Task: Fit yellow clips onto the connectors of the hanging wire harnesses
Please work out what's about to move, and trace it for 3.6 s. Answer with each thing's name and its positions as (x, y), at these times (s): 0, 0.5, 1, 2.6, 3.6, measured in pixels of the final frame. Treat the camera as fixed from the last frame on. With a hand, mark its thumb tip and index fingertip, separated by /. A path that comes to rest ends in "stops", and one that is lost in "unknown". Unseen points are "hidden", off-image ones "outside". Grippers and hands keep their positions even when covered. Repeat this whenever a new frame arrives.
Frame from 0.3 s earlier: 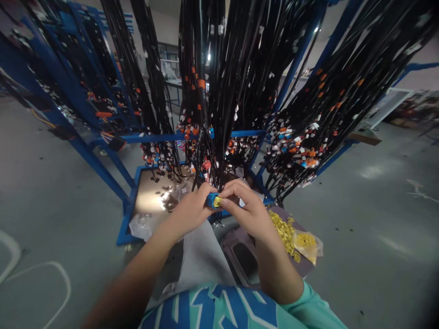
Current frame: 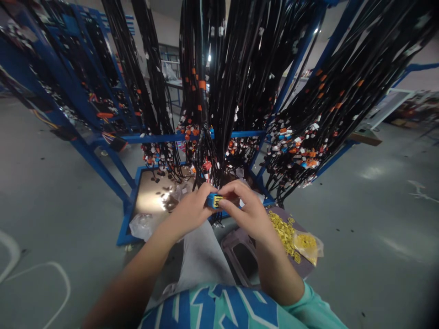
yellow clip: (217, 201) (216, 206) (216, 207) (178, 185) hidden
wire harness end with blue, orange and white connectors: (213, 200) (215, 204) (216, 205) (192, 192) (204, 194)
left hand: (216, 204)/(217, 196) (215, 207)/(216, 200) (214, 209)/(216, 202) (197, 193)/(188, 179) (202, 201)/(201, 186)
right hand: (220, 200)/(219, 198) (215, 202)/(215, 193) (214, 208)/(215, 194) (186, 188)/(186, 195) (195, 185)/(193, 188)

